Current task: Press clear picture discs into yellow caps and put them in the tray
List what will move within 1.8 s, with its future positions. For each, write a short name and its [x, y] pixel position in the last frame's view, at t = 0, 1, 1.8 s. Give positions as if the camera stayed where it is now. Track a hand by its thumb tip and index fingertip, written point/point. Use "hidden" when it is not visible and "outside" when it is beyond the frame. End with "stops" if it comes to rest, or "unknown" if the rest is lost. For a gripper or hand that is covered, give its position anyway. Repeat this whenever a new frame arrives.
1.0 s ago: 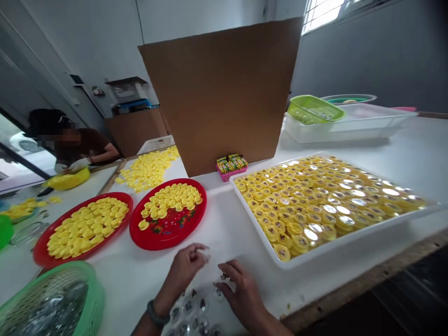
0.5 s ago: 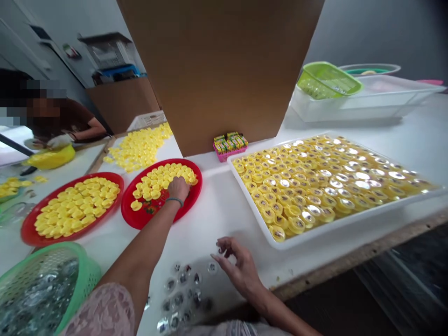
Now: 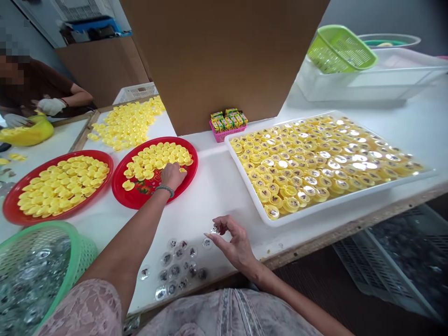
yellow plastic cap: [183, 170] [191, 223] [196, 219]
clear picture disc: [214, 230] [204, 233] [198, 216]
left hand: [184, 172]/[179, 170] [199, 233]/[204, 236] [193, 216]/[200, 213]
right hand: [211, 235]/[215, 226] [202, 239]/[207, 229] [200, 221]/[199, 218]

